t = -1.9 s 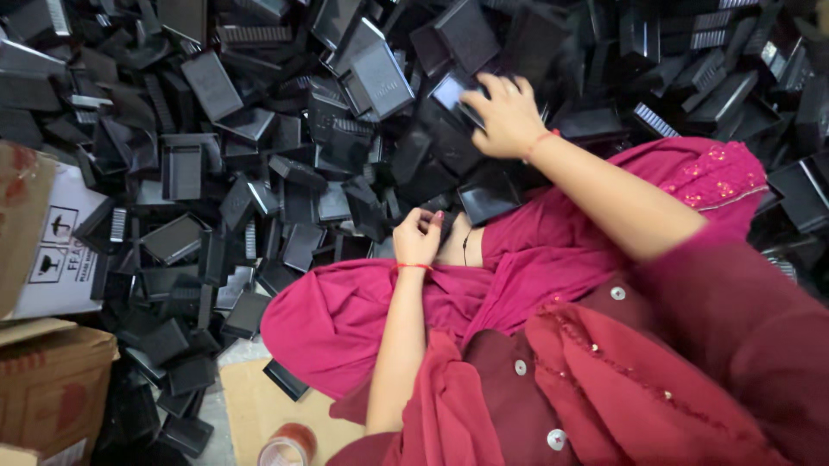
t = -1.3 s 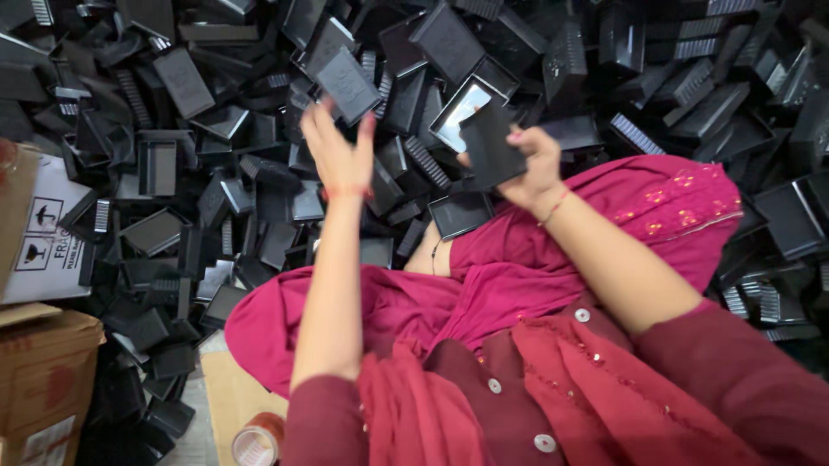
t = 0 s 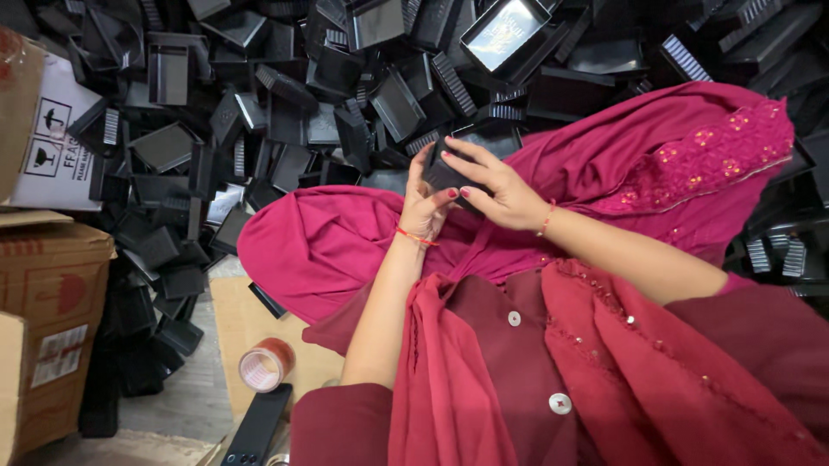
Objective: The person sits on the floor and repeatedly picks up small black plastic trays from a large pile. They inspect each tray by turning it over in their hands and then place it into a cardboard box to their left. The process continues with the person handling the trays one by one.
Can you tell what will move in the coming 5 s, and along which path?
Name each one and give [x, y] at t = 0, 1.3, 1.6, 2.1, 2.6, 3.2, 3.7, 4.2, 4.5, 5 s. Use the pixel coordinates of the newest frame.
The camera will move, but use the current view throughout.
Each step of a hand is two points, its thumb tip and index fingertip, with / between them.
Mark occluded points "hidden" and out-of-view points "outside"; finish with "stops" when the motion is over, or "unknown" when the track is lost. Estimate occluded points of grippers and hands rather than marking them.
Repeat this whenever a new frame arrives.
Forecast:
black plastic tray: [494, 144] [494, 144] [481, 144] [472, 145] [477, 144] [471, 164] [462, 148] [460, 149] [457, 154] [450, 165]
black plastic tray: [399, 106] [399, 106] [399, 106] [399, 106] [381, 105] [384, 179] [453, 172] [437, 165] [445, 170] [444, 172]
left hand: [452, 193]/[431, 144] outside [205, 186]/[203, 182] [391, 145]/[380, 136] [396, 125]/[365, 79] [355, 181]/[370, 125] [446, 159]/[441, 144] [448, 179]/[438, 138] [458, 183]/[438, 145] [449, 167]/[426, 151]
right hand: [465, 193]/[445, 157] [468, 172]/[458, 162] [497, 122]/[496, 110] [475, 172]/[468, 134] [473, 129]/[466, 110] [469, 194]/[469, 146] [466, 169]/[470, 120] [476, 172]/[473, 131] [470, 174]/[461, 138] [462, 196]/[452, 150]

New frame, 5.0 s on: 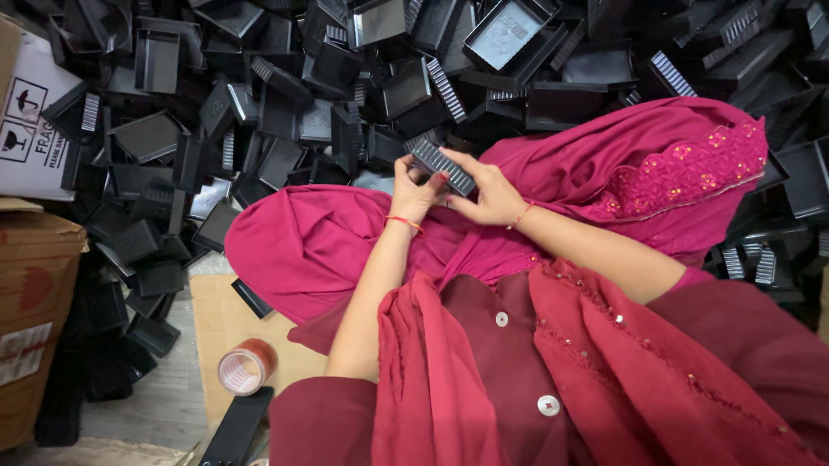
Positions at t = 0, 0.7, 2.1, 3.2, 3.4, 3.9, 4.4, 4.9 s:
black plastic tray: hidden [383, 149] [385, 158] [434, 179] [436, 177] [416, 159] hidden hidden
black plastic tray: hidden hidden [441, 105] [447, 154] [443, 170] [418, 155] hidden hidden
left hand: [441, 170]/[418, 153] outside [386, 161]/[366, 131] [429, 171]/[420, 154] [431, 171]/[420, 158] [370, 145]/[370, 154] outside [340, 139]/[329, 130]
right hand: [455, 198]/[447, 152] [452, 190]/[438, 171] [446, 149]/[446, 141] [467, 170]/[448, 147] [459, 187]/[446, 157] [467, 182]/[454, 161] [467, 168]/[455, 154] [413, 127]/[398, 84]

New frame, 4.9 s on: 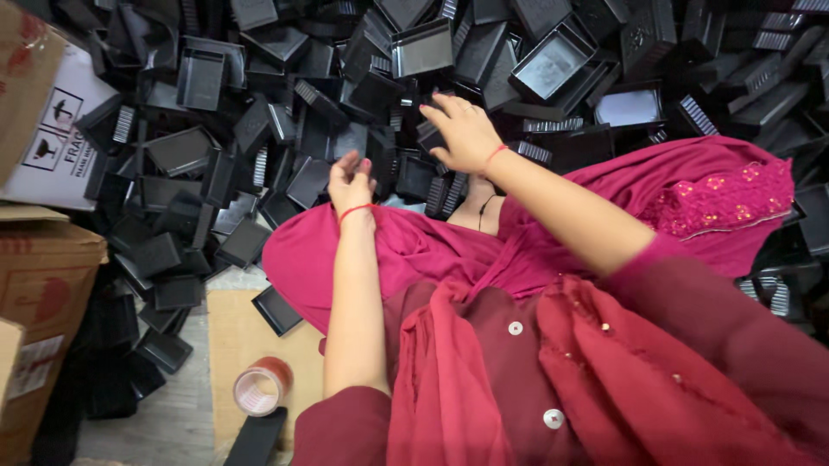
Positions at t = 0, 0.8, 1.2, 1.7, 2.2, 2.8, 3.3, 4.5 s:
black plastic tray: hidden [377, 110] [392, 143] [452, 198] [473, 222] [473, 205] [475, 203] hidden
black plastic tray: hidden hidden [439, 88] [473, 178] [489, 186] [482, 196] [481, 197] hidden
left hand: [365, 159]/[354, 150] [385, 116]/[373, 102] [372, 153]/[365, 131] [422, 182]/[460, 157] [469, 202]/[447, 167] [458, 194]/[452, 169] [452, 192]/[453, 182] outside
right hand: [440, 151]/[430, 110] [445, 116]/[424, 76] [463, 115]/[469, 104] [486, 202]/[486, 154] [497, 211]/[498, 163] [504, 210]/[488, 176] [492, 229]/[489, 178] [489, 192]/[475, 170]

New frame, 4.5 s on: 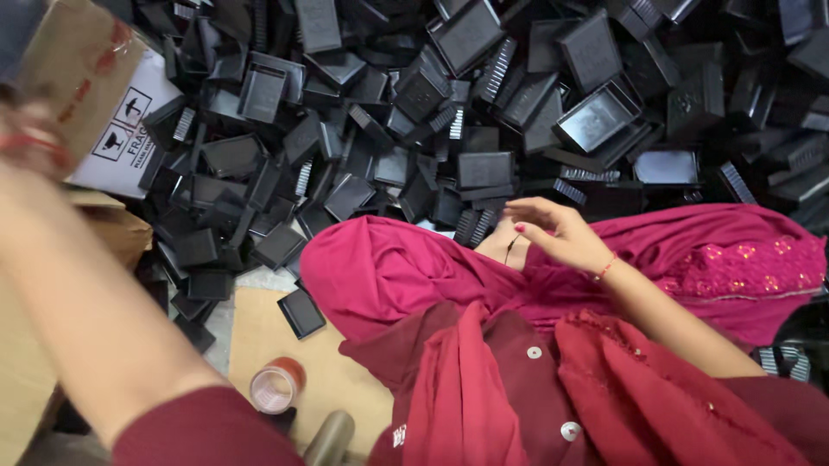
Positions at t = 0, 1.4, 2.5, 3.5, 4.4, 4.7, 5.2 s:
black plastic tray: hidden [419, 178] [485, 176] [489, 205] [367, 190] hidden hidden
black plastic tray: hidden [584, 148] [516, 179] [504, 200] [372, 187] hidden hidden
left hand: [44, 85]/[42, 86] [430, 194]/[407, 168] [487, 169]/[471, 143] [493, 211]/[470, 167] [342, 194]/[343, 199] [40, 74]/[50, 80] [398, 171]/[393, 162]
right hand: [519, 228]/[508, 205] [599, 158]/[597, 131] [542, 176]/[518, 159] [519, 211]/[514, 176] [501, 276]/[487, 238] [523, 236]/[516, 203] [555, 89]/[592, 24]

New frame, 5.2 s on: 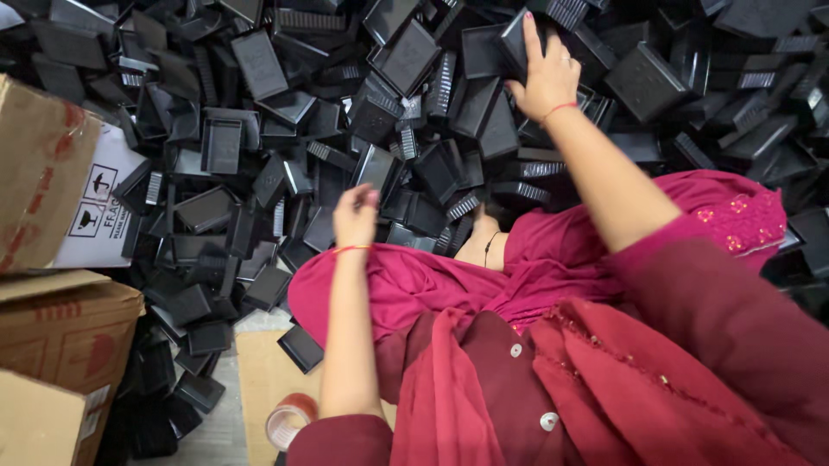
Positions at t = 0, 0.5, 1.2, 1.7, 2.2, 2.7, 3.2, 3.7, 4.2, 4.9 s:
black plastic tray: [521, 43] [595, 107] [561, 100] [556, 111] [403, 219] [382, 260] [432, 209] [452, 206] [459, 225] [455, 261]
black plastic tray: hidden hidden hidden hidden hidden outside [498, 77] [481, 196] [473, 203] [463, 247]
left hand: [372, 192]/[365, 184] [431, 87]/[422, 65] [399, 71]/[390, 23] [412, 177]/[393, 145] [389, 215]/[396, 183] [335, 265]/[369, 221] [417, 212]/[421, 185] [471, 214]/[436, 161] [466, 226]/[426, 173] [461, 256]/[418, 217]
right hand: [507, 85]/[528, 18] [601, 122]/[574, 117] [541, 129]/[566, 96] [538, 131]/[565, 92] [447, 172]/[449, 190] [430, 34]/[429, 10] [517, 108]/[514, 72] [495, 227]/[476, 176] [492, 233]/[481, 190] [475, 274]/[456, 234]

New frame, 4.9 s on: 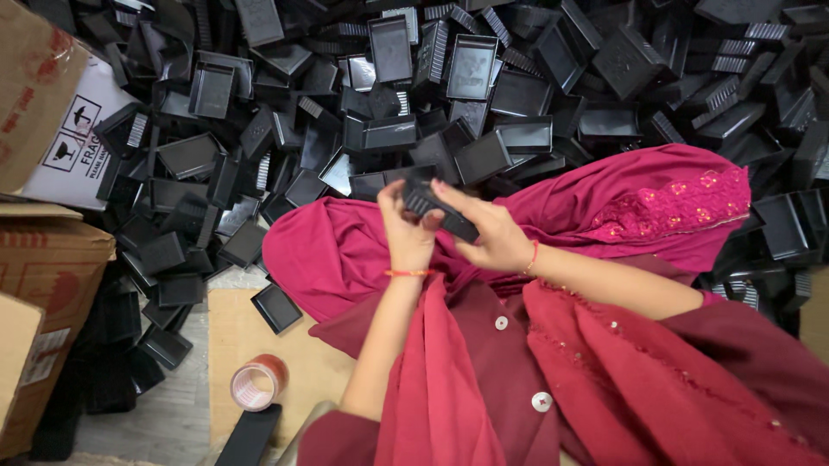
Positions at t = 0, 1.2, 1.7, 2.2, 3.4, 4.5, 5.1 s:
black plastic tray: hidden [417, 187] [424, 145] [431, 172] hidden hidden hidden
black plastic tray: [482, 158] [478, 171] [455, 164] [452, 169] hidden hidden hidden
black plastic tray: hidden hidden hidden hidden [371, 190] [387, 168] [308, 198]
black plastic tray: [521, 95] [521, 95] [521, 95] [521, 95] [521, 95] [480, 106] [490, 120]
left hand: [441, 213]/[403, 178] [399, 191]/[387, 165] [431, 175]/[409, 141] [453, 197]/[415, 139] outside [373, 173]/[364, 157] [285, 225]/[284, 172]
right hand: [455, 235]/[439, 192] [496, 193]/[472, 153] [469, 178]/[454, 146] [471, 183]/[455, 149] [455, 214]/[445, 182] [513, 87]/[515, 82] [421, 188]/[405, 172]

